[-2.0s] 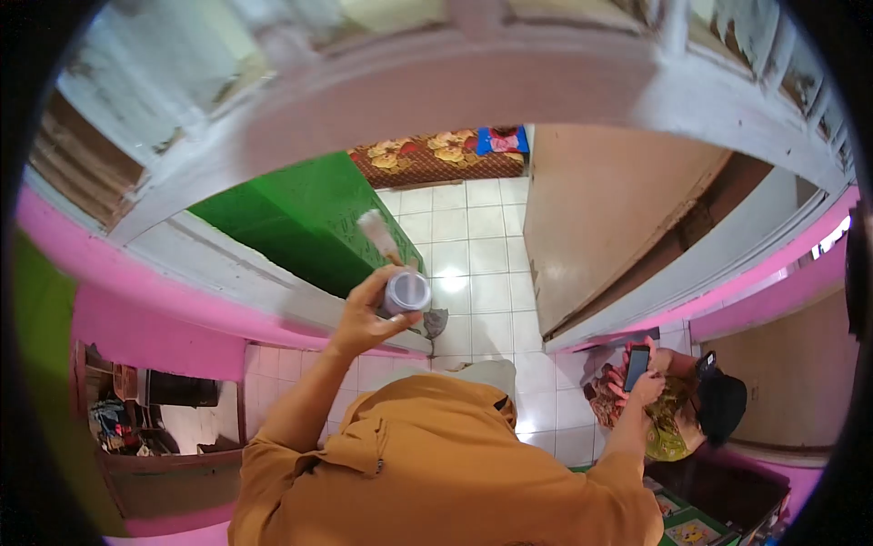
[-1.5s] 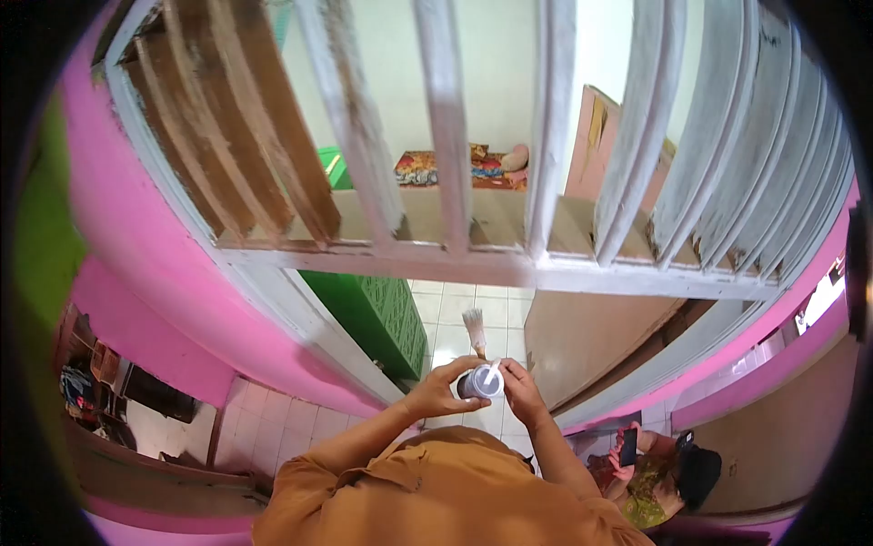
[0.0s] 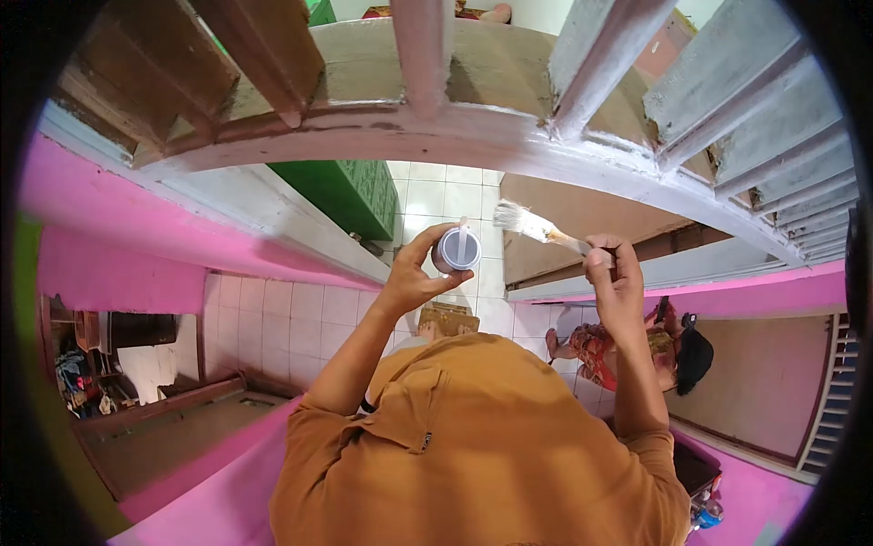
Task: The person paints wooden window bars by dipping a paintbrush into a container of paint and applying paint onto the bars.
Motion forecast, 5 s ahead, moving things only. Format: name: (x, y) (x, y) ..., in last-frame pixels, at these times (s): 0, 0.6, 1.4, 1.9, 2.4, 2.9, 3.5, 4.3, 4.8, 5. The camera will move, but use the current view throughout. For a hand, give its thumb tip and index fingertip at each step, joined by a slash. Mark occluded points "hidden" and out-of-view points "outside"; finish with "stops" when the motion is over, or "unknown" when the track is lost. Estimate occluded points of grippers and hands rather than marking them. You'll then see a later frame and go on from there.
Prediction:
small paint cup with stir stick: (457, 250) (463, 253) (460, 245) (458, 245) (454, 239) (456, 256) (460, 256) (428, 273) stops
paintbrush: (554, 236) (502, 255) (502, 242) (505, 242) (524, 234) (544, 264) (668, 210) hidden hidden hidden
left hand: (468, 278)/(458, 227) (472, 281)/(468, 230) (471, 273)/(463, 221) (471, 272)/(462, 220) (467, 272)/(452, 216) (471, 290)/(453, 222) (478, 305)/(449, 215) (445, 315)/(422, 237) (442, 307)/(423, 240) (446, 306)/(429, 243)
right hand: (594, 249)/(587, 246) (533, 264)/(535, 249) (536, 249)/(534, 236) (542, 254)/(546, 242) (562, 227)/(559, 251) (602, 255)/(572, 262) (762, 222)/(700, 217) unknown

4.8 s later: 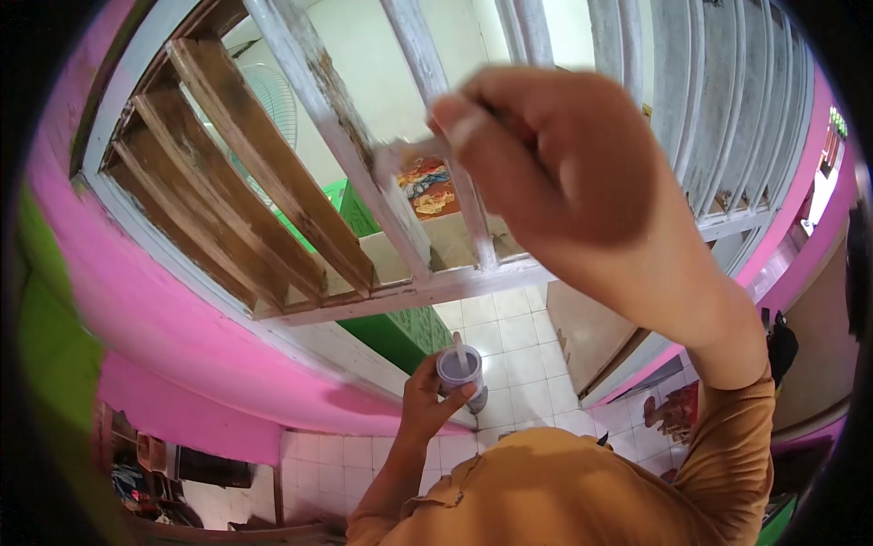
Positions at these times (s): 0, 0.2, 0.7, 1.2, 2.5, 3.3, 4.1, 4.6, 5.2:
small paint cup with stir stick: (460, 369) (464, 368) (462, 371) (459, 374) (460, 380) (461, 382) stops
paintbrush: (420, 147) (385, 35) (360, 9) (393, 54) (396, 135) (389, 71) (352, 12) (364, 23) (425, 165)
right hand: (460, 119)/(478, 151) (448, 23)/(480, 82) outside/(454, 43) (463, 82)/(471, 100) (469, 169)/(453, 136) (437, 62)/(444, 64) (444, 27)/(432, 19) (434, 54)/(432, 53) (512, 202)/(489, 164)

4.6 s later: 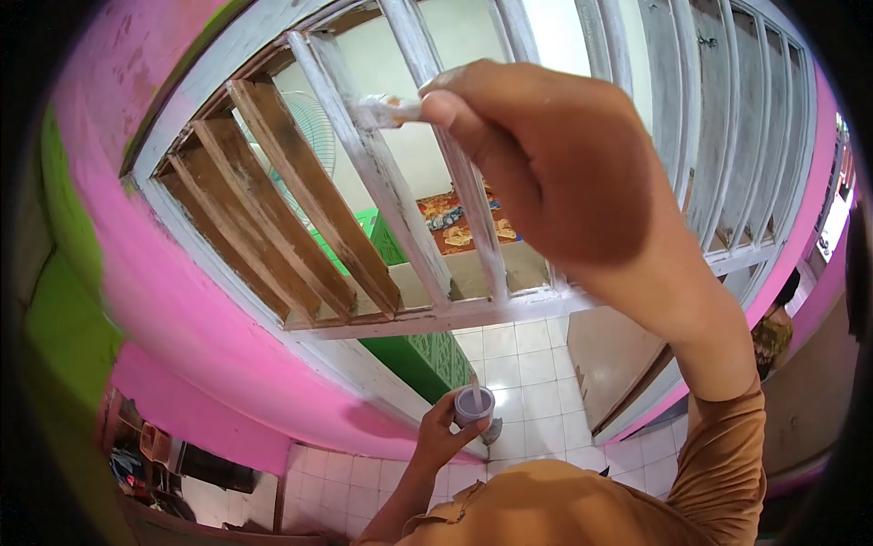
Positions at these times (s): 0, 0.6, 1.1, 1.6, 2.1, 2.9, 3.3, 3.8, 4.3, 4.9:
paintbrush: (398, 111) (443, 214) (411, 203) (369, 95) (382, 101) (319, 51) (319, 70) (313, 54) (315, 51) (311, 72)
right hand: (447, 140)/(448, 134) (509, 246)/(492, 216) (501, 246)/(442, 209) (452, 134)/(402, 106) (455, 155)/(442, 135) (358, 80)/(354, 48) (352, 100)/(348, 68) (348, 84)/(333, 52) (354, 86)/(334, 49) (357, 109)/(333, 71)

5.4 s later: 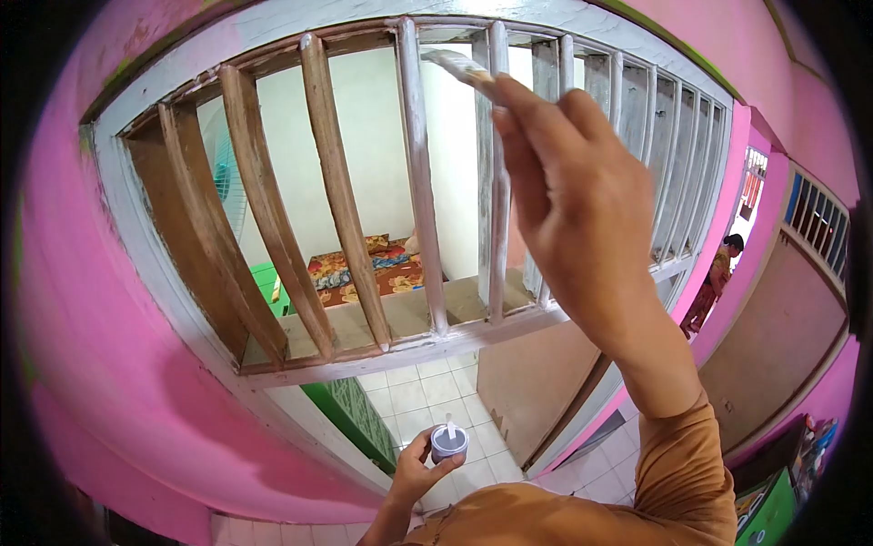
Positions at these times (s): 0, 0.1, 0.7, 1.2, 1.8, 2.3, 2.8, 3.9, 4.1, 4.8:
paintbrush: (477, 78) (475, 54) (443, 72) (446, 48) (455, 55) (459, 61) (468, 46) (550, 52) (581, 152) (507, 396)
right hand: (517, 117)/(511, 83) (509, 105)/(505, 71) (500, 122)/(495, 106) (507, 86)/(480, 51) (510, 105)/(479, 67) (508, 113)/(499, 87) (537, 92)/(509, 57) (617, 115)/(607, 72) (641, 206)/(650, 173) (543, 383)/(544, 364)

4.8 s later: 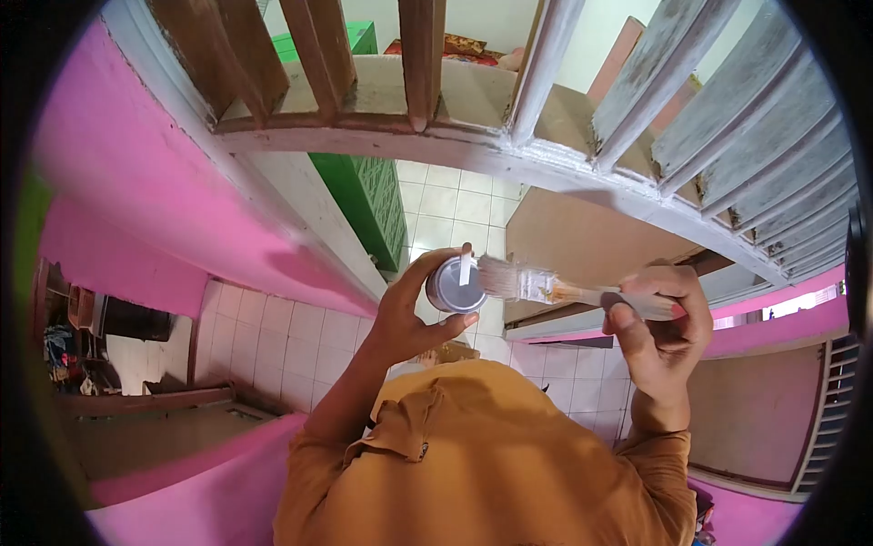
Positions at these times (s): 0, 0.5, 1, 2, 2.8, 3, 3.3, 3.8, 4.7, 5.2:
small paint cup with stir stick: (457, 285) (463, 290) (457, 277) (453, 258) (432, 237) (422, 241) (404, 257) (403, 277) (402, 294) (401, 292)
paintbrush: (562, 289) (500, 289) (519, 267) (548, 253) (577, 149) (555, 83) outside (476, 77) (346, 82) outside
left hand: (469, 318)/(457, 252) (475, 321)/(465, 258) (473, 311)/(454, 245) (472, 299)/(441, 222) (460, 282)/(421, 202) (448, 283)/(411, 207) (427, 290)/(399, 224) (419, 307)/(397, 251) (419, 321)/(402, 268) (416, 320)/(402, 272)
right hand: (616, 304)/(634, 280) (531, 300)/(532, 280) (568, 273)/(570, 251) (614, 238)/(589, 245) (704, 166)/(647, 153) (686, 132)/(648, 108) (664, 79)/(655, 46) (569, 133)/(562, 98) (479, 205)/(343, 147) unknown

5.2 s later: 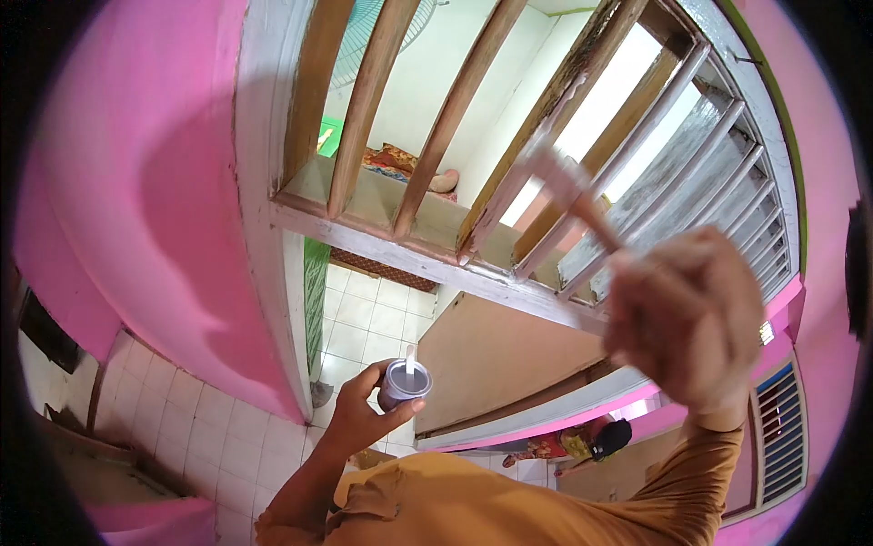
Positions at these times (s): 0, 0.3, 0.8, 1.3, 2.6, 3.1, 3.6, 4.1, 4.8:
paintbrush: (582, 205) (672, 80) (714, 43) (717, 43) (718, 69) (691, 114) (660, 146) (666, 133) (518, 276)
right hand: (638, 254)/(639, 232) (701, 170)/(707, 137) (747, 125)/(752, 97) (760, 112)/(767, 90) (717, 139)/(753, 124) (683, 205)/(718, 185) (653, 227)/(689, 209) (698, 204)/(705, 183) (553, 333)/(555, 305)

